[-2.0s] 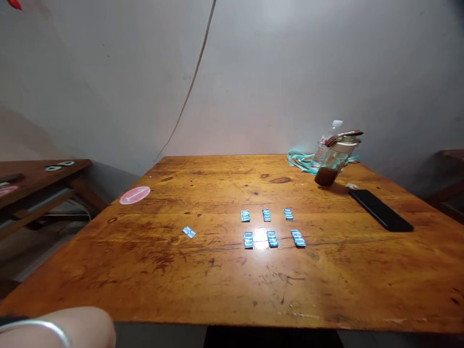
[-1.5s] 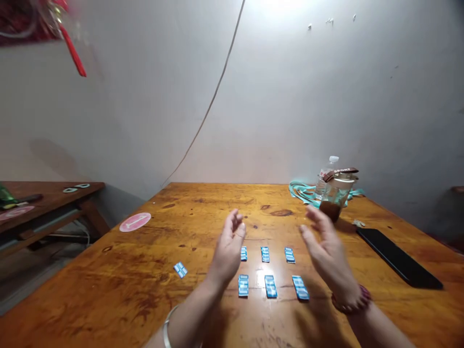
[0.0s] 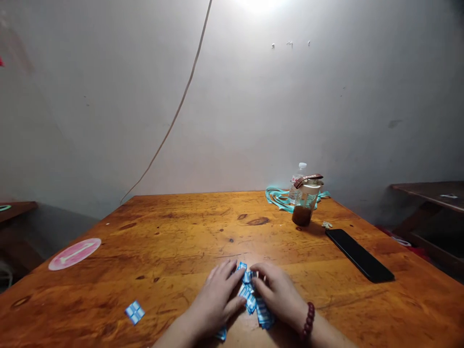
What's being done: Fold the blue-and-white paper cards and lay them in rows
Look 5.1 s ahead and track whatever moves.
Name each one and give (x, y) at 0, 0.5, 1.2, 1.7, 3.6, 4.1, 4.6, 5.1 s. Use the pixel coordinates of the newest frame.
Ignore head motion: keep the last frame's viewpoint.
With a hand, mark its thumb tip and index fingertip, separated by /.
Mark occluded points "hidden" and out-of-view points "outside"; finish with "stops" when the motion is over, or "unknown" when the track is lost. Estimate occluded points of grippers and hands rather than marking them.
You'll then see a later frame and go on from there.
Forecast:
pile of blue-and-white paper cards: (250, 298) (243, 299) (250, 307) (249, 309) (254, 314) (240, 304) (237, 302) (242, 305)
left hand: (243, 295)/(246, 267) (236, 318)/(240, 288) (232, 281)/(234, 281) (240, 301)/(241, 276) unknown
right hand: (257, 277)/(251, 274) (257, 299)/(255, 299) (258, 276)/(260, 286) (255, 291)/(251, 290) (257, 282)/(255, 289) (242, 312)/(235, 285) unknown

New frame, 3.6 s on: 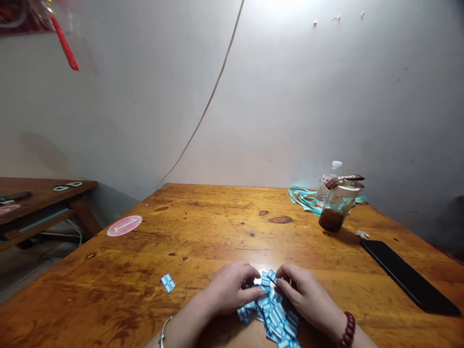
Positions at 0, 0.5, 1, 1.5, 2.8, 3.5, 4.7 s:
pile of blue-and-white paper cards: (273, 309) (257, 297) (254, 294) (259, 299) (276, 307) (275, 310) (275, 314)
right hand: (280, 280)/(278, 286) (262, 305)/(255, 278) unknown

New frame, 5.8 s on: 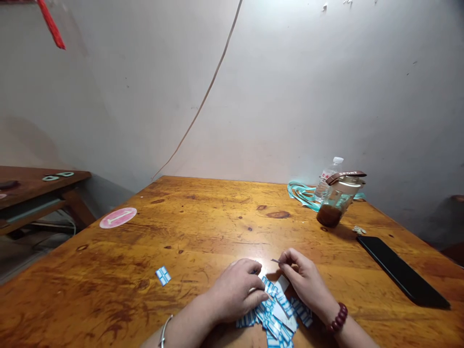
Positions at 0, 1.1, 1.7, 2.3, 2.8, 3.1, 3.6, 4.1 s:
left hand: (268, 298)/(265, 296) (261, 279)/(266, 274) (262, 280)/(267, 282) (267, 287)/(271, 290) stops
right hand: (283, 263)/(282, 269) (289, 286)/(285, 284) (285, 284)/(279, 285) (291, 287)/(283, 285) (293, 286)/(288, 287) (294, 284)/(291, 285) (293, 290)/(292, 289) (290, 287)/(283, 285)

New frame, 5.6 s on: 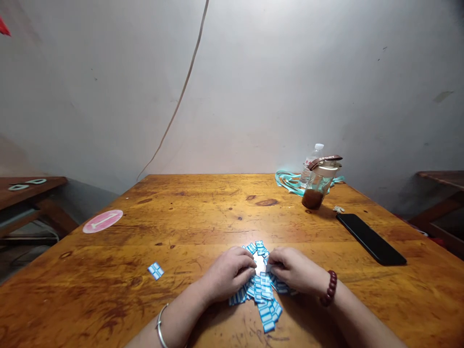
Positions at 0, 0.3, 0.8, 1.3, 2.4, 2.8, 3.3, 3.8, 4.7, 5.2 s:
pile of blue-and-white paper cards: (261, 287) (261, 286) (256, 285) (260, 284) (259, 279) (262, 278) (258, 282) (263, 285) (245, 273) (264, 293)
left hand: (254, 271)/(260, 272) (247, 257)/(253, 258) (237, 245)/(242, 247) (240, 250)/(241, 257) (241, 256)/(246, 253) (239, 251)/(243, 254) (240, 265)/(241, 266) (243, 257)/(248, 246) (241, 254)/(246, 255) (252, 256)/(257, 257)
right hand: (274, 266)/(273, 274) (272, 251)/(262, 243) (266, 262)/(262, 258) (269, 270)/(266, 271) (268, 291)/(273, 291) (265, 263)/(267, 266) (261, 283)/(267, 289) (269, 249)/(269, 248) (259, 292)/(252, 287) (256, 257)/(260, 266)

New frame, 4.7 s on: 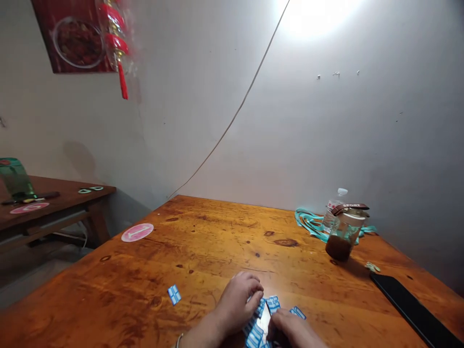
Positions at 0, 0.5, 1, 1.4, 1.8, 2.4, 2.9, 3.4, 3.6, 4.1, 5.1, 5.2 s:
pile of blue-and-white paper cards: (264, 323) outside outside outside outside outside outside outside stops
left hand: (262, 297)/(266, 300) (275, 300)/(279, 305) (270, 305)/(272, 308) (266, 296)/(260, 302) (258, 300)/(258, 296) (273, 325)/(266, 307) (263, 302)/(262, 309) (257, 288)/(260, 281) (257, 289)/(261, 288) (248, 311)/(249, 308) (249, 289)/(252, 290) (248, 282)/(253, 282)
right hand: outside/(270, 345) (278, 304)/(281, 317) (283, 306)/(287, 318) (290, 301)/(289, 303) (286, 313)/(283, 316) (295, 304)/(291, 301) (294, 322)/(291, 323) (296, 302)/(297, 311) (302, 291)/(298, 295) (303, 298)/(295, 297) (302, 293)/(297, 295) (302, 293)/(296, 295)

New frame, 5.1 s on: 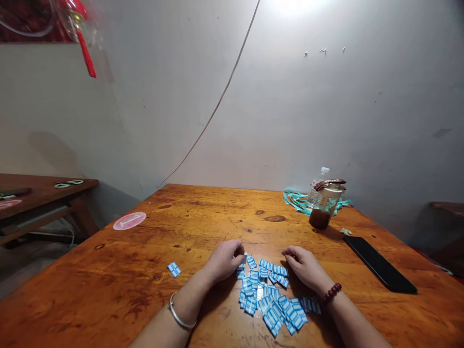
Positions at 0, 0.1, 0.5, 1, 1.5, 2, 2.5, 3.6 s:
pile of blue-and-white paper cards: (270, 294) (270, 294) (270, 294) (276, 290) (266, 284) (260, 287) (259, 290) (260, 285)
left hand: (242, 256)/(244, 256) (240, 250)/(245, 249) (253, 266)/(247, 271) (285, 321)/(290, 318) (266, 284)/(257, 291) (258, 291)/(261, 293) (257, 272)/(259, 274) (240, 251)/(243, 252)
right hand: (287, 254)/(283, 256) (287, 254)/(282, 257) (289, 261)/(284, 258) (299, 289)/(295, 289) (283, 276)/(281, 273) (285, 276)/(284, 277) (273, 285)/(277, 291) (292, 266)/(294, 269)

